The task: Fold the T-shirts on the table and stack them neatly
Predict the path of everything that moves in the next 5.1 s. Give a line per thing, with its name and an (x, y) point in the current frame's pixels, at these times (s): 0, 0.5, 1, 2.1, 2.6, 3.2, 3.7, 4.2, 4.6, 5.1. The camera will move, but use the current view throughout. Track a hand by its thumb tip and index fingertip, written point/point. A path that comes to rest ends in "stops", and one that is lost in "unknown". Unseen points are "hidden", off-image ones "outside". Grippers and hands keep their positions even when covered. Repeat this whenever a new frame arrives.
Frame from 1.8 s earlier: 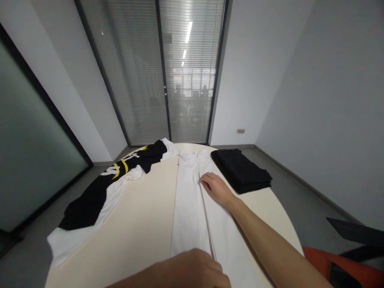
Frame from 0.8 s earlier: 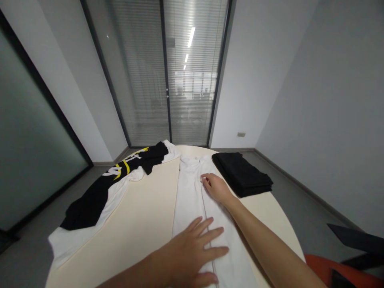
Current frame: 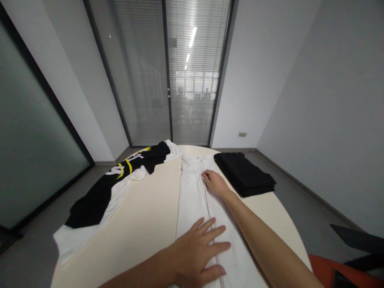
plain white T-shirt: (206, 210) (207, 208) (206, 207) (206, 208) (206, 203) (200, 193) (200, 192) (204, 196) (203, 197) (204, 201)
left hand: (222, 278)/(231, 246) (222, 283)/(228, 239) (203, 259)/(207, 248) outside (215, 271)/(227, 244) (201, 239)/(205, 208) (202, 239)/(206, 207) (199, 239)/(207, 208) (196, 233)/(205, 205) (196, 238)/(206, 213)
right hand: (204, 175)/(202, 176) (203, 179)/(203, 172) (199, 176)/(200, 177) (196, 182)/(197, 171) (193, 171)/(193, 167) (188, 156)/(189, 154) (185, 156)/(186, 154) (193, 159)/(201, 153) (195, 162)/(202, 157) (204, 169)/(201, 164)

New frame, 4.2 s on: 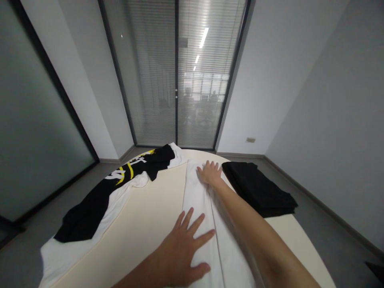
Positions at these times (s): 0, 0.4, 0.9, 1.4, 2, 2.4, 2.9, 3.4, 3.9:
plain white T-shirt: (210, 213) (209, 213) (211, 220) (213, 233) (210, 230) (210, 233) (206, 219) stops
left hand: (204, 274)/(215, 232) (200, 263)/(212, 228) (200, 271)/(214, 239) (206, 285)/(217, 243) (203, 259)/(202, 226) (205, 258)/(202, 227) (198, 248)/(199, 223) outside/(206, 282) (203, 285)/(206, 283)
right hand: (199, 167)/(208, 161) (201, 170)/(208, 164) (211, 180)/(208, 173) (212, 211)/(211, 196) (212, 205)/(207, 192) (197, 208)/(196, 194) (196, 190)/(197, 180) (204, 199)/(201, 192) (214, 283)/(217, 261)

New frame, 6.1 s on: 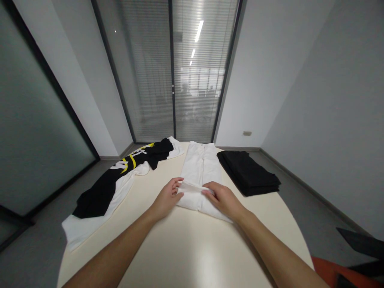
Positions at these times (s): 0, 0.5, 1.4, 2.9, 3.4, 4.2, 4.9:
plain white T-shirt: (202, 179) (202, 177) (199, 185) (199, 190) (199, 189) (199, 200) (198, 216)
left hand: (186, 194)/(184, 181) (181, 192)/(182, 179) (173, 219)/(181, 221) (180, 189)/(179, 180) (177, 183)/(178, 172) (171, 246)/(175, 245) (178, 211)/(178, 204)
right hand: (204, 191)/(202, 191) (202, 188)/(198, 186) (218, 225)/(207, 224) (216, 191)/(213, 187) (216, 186)/(212, 180) (220, 249)/(208, 244) (217, 212)/(219, 208)

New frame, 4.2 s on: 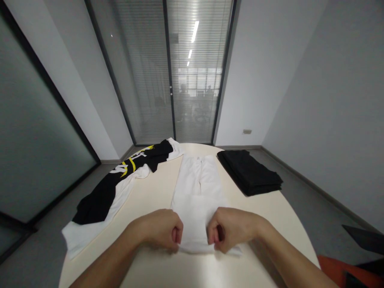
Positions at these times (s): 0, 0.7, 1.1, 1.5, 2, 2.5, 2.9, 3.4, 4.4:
plain white T-shirt: (200, 202) (200, 218) (199, 218) (198, 207) (198, 203) (197, 202) (197, 203) (196, 225) (198, 229)
left hand: (173, 250)/(177, 249) (179, 213)/(179, 207) (177, 211)/(179, 210) (177, 188)/(177, 182) (178, 187)/(179, 177) (179, 196)/(183, 195) (179, 198)/(182, 198) (182, 205)/(183, 200) (173, 209)/(178, 208)
right hand: (222, 253)/(211, 248) (219, 214)/(221, 209) (224, 216)/(224, 213) (216, 186)/(214, 183) (215, 185)/(212, 179) (209, 259)/(207, 240) (210, 251)/(205, 247) outside (220, 208)/(216, 205)

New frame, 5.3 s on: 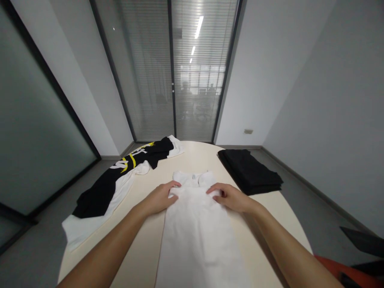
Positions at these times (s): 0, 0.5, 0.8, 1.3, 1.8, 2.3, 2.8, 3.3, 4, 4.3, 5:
plain white T-shirt: (198, 227) (199, 230) (199, 233) (199, 232) (199, 231) (199, 232) (199, 231) (200, 229) (199, 224) (197, 221) (197, 219)
left hand: (176, 197)/(180, 186) (175, 187)/(175, 178) (177, 195)/(181, 185) (178, 188)/(182, 181) (180, 196)/(190, 189) (185, 196)/(191, 198) (185, 184)/(182, 176) (177, 187)/(174, 178) (176, 186)/(174, 187) (174, 185)/(175, 183) (176, 197)/(174, 185)
right hand: (215, 199)/(208, 194) (214, 187)/(209, 185) (207, 194)/(204, 185) (213, 191)/(205, 178) (204, 198)/(200, 186) (203, 210)/(198, 191) (198, 187)/(196, 186) (201, 178)/(199, 176) (213, 185)/(215, 187) (213, 182)/(211, 176) (214, 191)/(217, 187)

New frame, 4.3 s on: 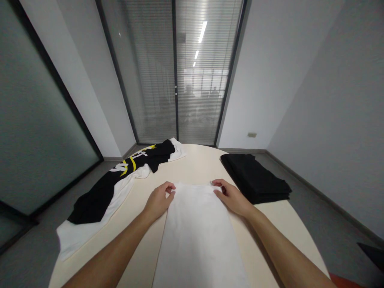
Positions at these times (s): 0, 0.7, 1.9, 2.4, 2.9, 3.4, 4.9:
plain white T-shirt: (197, 232) (198, 230) (197, 224) (197, 222) (197, 223) (197, 224) (199, 226)
left hand: (174, 192)/(175, 189) (176, 205)/(174, 191) (175, 195)/(177, 184) (175, 193)/(178, 181) (177, 194)/(178, 180) (183, 203)/(187, 189) outside/(236, 265)
right hand: (216, 189)/(213, 183) (217, 200)/(220, 194) (215, 184)/(214, 179) (216, 183)/(214, 177) (205, 196)/(202, 181) (197, 210)/(195, 191) (207, 197)/(204, 185)

